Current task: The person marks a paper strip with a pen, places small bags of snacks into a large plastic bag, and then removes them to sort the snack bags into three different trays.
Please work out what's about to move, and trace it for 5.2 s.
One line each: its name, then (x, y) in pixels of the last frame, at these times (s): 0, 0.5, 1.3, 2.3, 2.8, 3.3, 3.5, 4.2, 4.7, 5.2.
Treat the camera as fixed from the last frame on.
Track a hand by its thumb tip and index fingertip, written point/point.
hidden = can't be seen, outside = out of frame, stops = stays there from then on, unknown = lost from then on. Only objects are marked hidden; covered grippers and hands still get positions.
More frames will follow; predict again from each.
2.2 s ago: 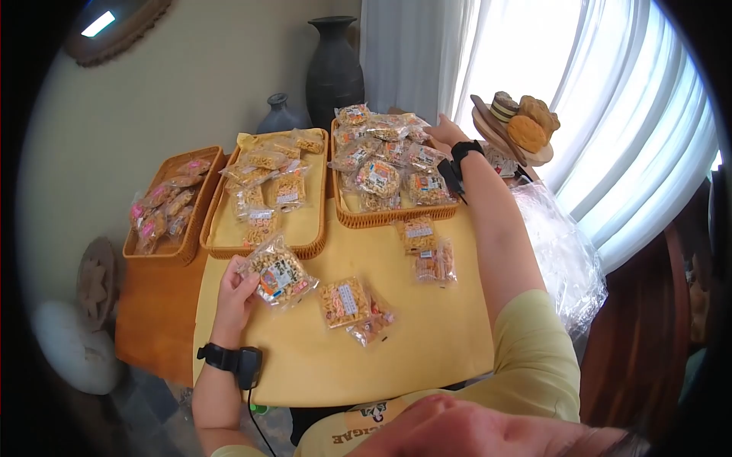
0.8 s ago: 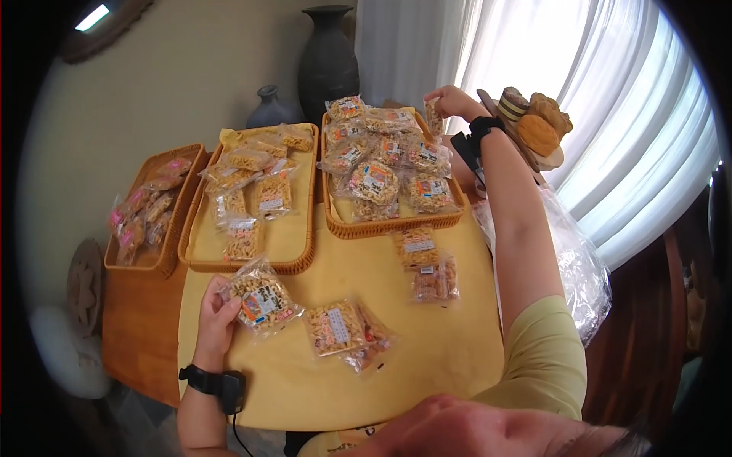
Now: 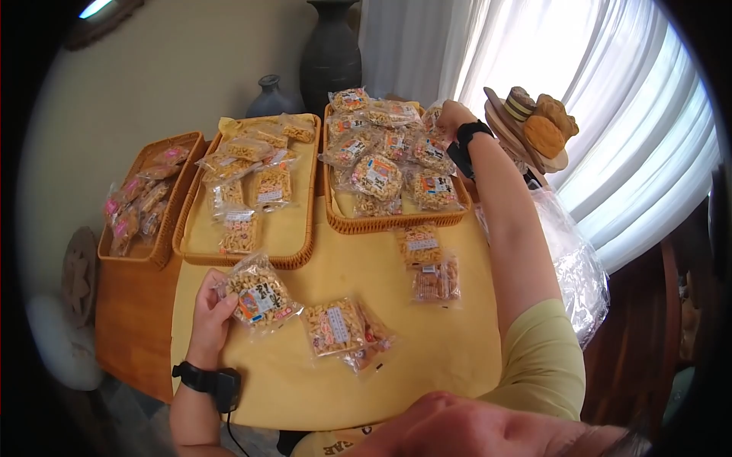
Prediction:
square yellow snack bag: (420, 243) (420, 243) (420, 243) (420, 243) (420, 243) (420, 243) (420, 243) (426, 239) (363, 254) (254, 206)
left hand: (236, 294)/(229, 288) (233, 296)/(227, 288) (233, 293)/(227, 287) (234, 292)/(228, 288) (234, 292)/(230, 288) (238, 288)/(237, 285) (238, 289)/(237, 285) (236, 290)/(238, 281) (251, 297)/(245, 284) (254, 306)/(248, 284)
right hand: (438, 129)/(441, 119) (428, 121)/(437, 105) (426, 145)/(433, 105) (433, 130)/(442, 118) (428, 130)/(439, 113) (441, 160)/(453, 140) (433, 254)/(428, 214) (441, 253)/(442, 229) (377, 266)/(393, 264) (265, 211)/(264, 196)

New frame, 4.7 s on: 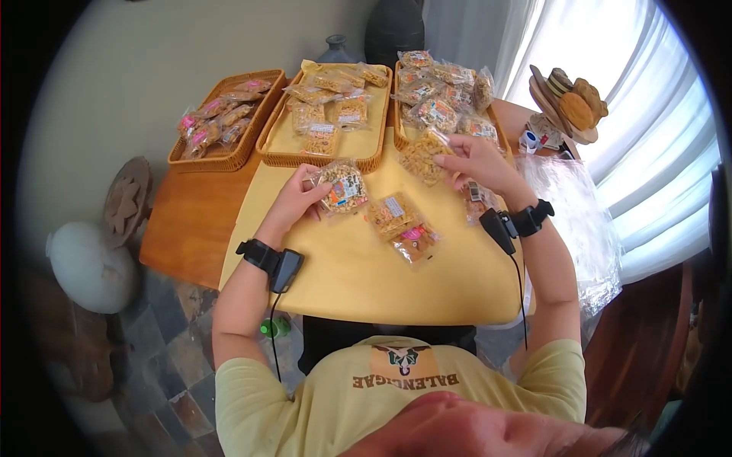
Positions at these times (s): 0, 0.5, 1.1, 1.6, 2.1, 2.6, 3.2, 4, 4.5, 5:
round puffed-grain snack bag: (342, 189) (339, 191) (342, 189) (341, 191) (342, 192) (343, 191) (344, 190) (347, 193) (351, 199) (473, 101)
square yellow snack bag: (426, 157) (336, 122) (286, 134) stops
square yellow snack bag: (392, 214) (392, 214) (382, 215) (457, 135) (479, 113) (476, 116) (474, 111) (350, 104) stops
right hand: (437, 160)/(448, 164) (354, 118)/(350, 112) (395, 238)/(379, 195) (461, 137)/(464, 132) (491, 116)/(493, 122) (478, 118)/(485, 130) (470, 110)/(486, 93) (360, 111)/(364, 93) (363, 195)/(357, 162) (482, 103)/(487, 89)

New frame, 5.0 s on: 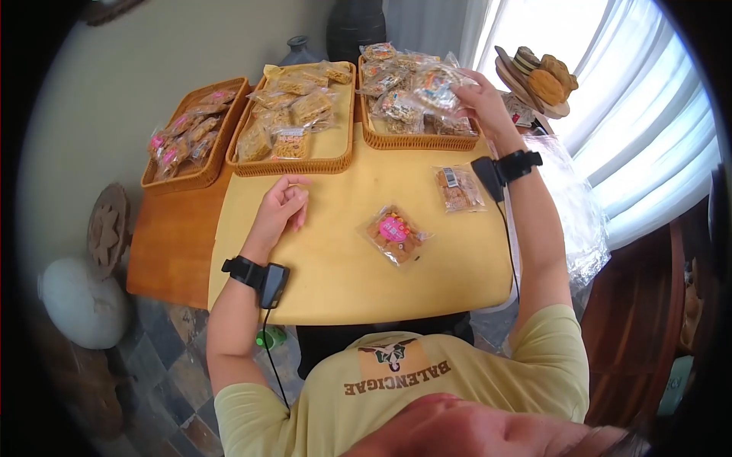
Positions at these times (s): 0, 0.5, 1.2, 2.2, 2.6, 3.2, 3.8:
round puffed-grain snack bag: (439, 87) (450, 110) (450, 110) (450, 110) (450, 110) (450, 110) hidden
brown snack bag with barcode: (459, 189) (459, 189) (455, 199) (438, 111) (438, 84) (429, 82) (361, 112)
brown snack bag with pink label: (396, 234) (396, 234) (396, 234) (433, 123) (434, 89) (425, 85) (363, 128)
left hand: (304, 191)/(308, 185) (306, 193)/(309, 191) (306, 196)/(310, 196) (308, 198)/(312, 198) (308, 197)/(313, 197) (310, 200)/(314, 198) (303, 179)/(309, 163)
right hand: (449, 89)/(453, 74) (474, 157)/(473, 125) (454, 203)/(453, 183) (443, 98)/(440, 98) (447, 77)/(460, 84) (437, 77)/(447, 87) (373, 113)/(366, 90)

